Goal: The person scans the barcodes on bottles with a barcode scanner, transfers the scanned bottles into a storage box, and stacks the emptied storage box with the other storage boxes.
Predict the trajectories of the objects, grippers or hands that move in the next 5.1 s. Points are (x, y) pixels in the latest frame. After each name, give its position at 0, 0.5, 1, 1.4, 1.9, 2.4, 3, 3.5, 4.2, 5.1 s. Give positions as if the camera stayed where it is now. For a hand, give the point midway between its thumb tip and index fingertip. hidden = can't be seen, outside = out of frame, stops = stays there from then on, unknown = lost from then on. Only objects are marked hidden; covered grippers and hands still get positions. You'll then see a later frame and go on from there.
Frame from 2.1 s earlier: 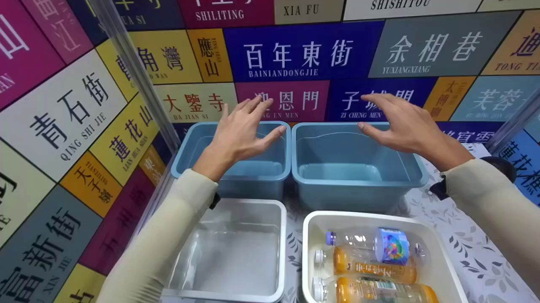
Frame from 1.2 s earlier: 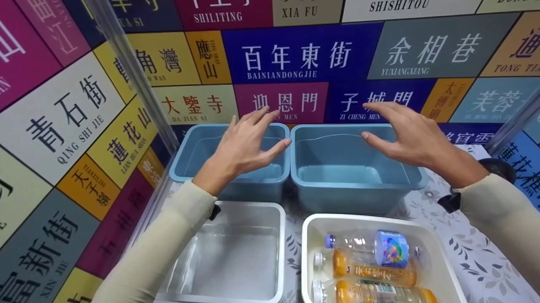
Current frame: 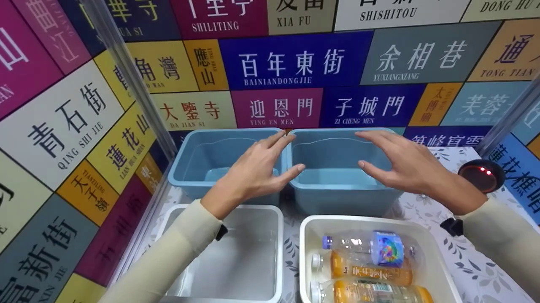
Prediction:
left hand: (304, 147) (310, 161) (313, 170) (315, 176) (317, 185) (320, 191) (322, 201) (326, 207) (324, 216) (322, 221)
right hand: (362, 147) (365, 159) (368, 167) (370, 173) (370, 184) (371, 189) (374, 198) (373, 205) (374, 215) (376, 224)

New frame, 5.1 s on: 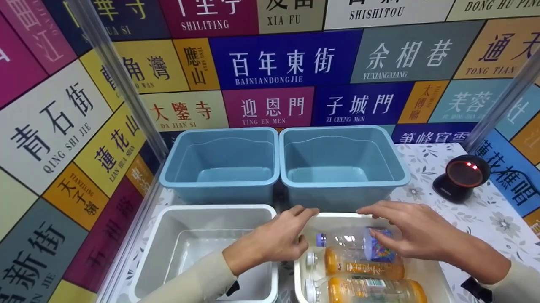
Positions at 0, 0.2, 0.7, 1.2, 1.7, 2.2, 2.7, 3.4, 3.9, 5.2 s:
clear water bottle with purple cap and label: (363, 243) (363, 243) (363, 243) (363, 243) (361, 243) (363, 244) (364, 244) (368, 236) (374, 222) (417, 182)
right hand: (369, 220) (368, 221) (366, 231) (365, 245) (365, 247) (363, 248) (366, 243) (374, 237) (383, 223) (428, 182)

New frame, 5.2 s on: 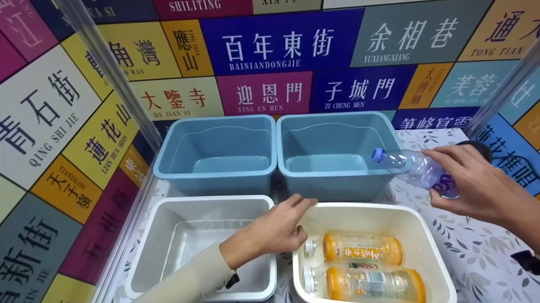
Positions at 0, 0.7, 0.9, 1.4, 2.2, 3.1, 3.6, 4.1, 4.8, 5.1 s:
clear water bottle with purple cap and label: (419, 170) (440, 164) (446, 162) (453, 159) (445, 160) (451, 159) (450, 153) (437, 146) (414, 133) (400, 131)
right hand: (430, 170) (451, 164) (456, 161) (461, 160) (453, 160) (459, 159) (459, 153) (447, 145) (423, 131) (408, 129)

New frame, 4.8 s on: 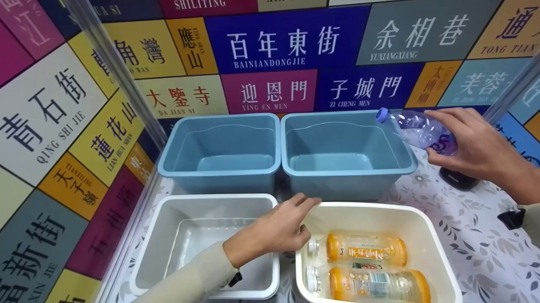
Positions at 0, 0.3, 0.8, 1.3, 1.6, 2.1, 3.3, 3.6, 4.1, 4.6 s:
clear water bottle with purple cap and label: (421, 132) (406, 130) (387, 123) (370, 123) (360, 123) (349, 129) (333, 140) (332, 142) (341, 161) (341, 161)
right hand: (430, 130) (415, 128) (398, 123) (380, 122) (371, 122) (360, 127) (345, 138) stops

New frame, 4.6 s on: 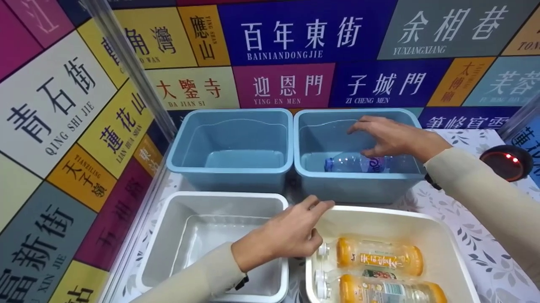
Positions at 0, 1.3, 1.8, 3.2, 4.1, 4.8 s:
right hand: (360, 141) (375, 139) (380, 167) (375, 257) (385, 285) (394, 287)

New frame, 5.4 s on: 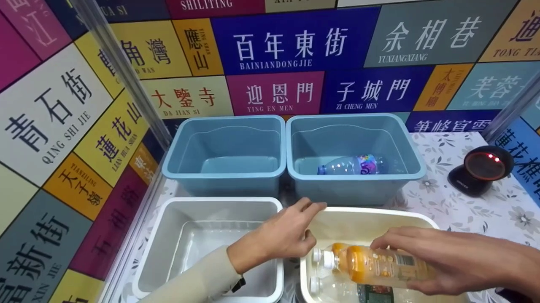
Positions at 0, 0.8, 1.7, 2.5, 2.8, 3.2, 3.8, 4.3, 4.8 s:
orange-labelled bottle with white cap: (381, 266) (406, 231) (449, 204) (478, 183) (484, 180) (474, 177) (468, 173) (470, 173) (477, 172)
right hand: (390, 267) (409, 231) (439, 189) (470, 165) (477, 160) (470, 157) (471, 160) (476, 160) (479, 162)

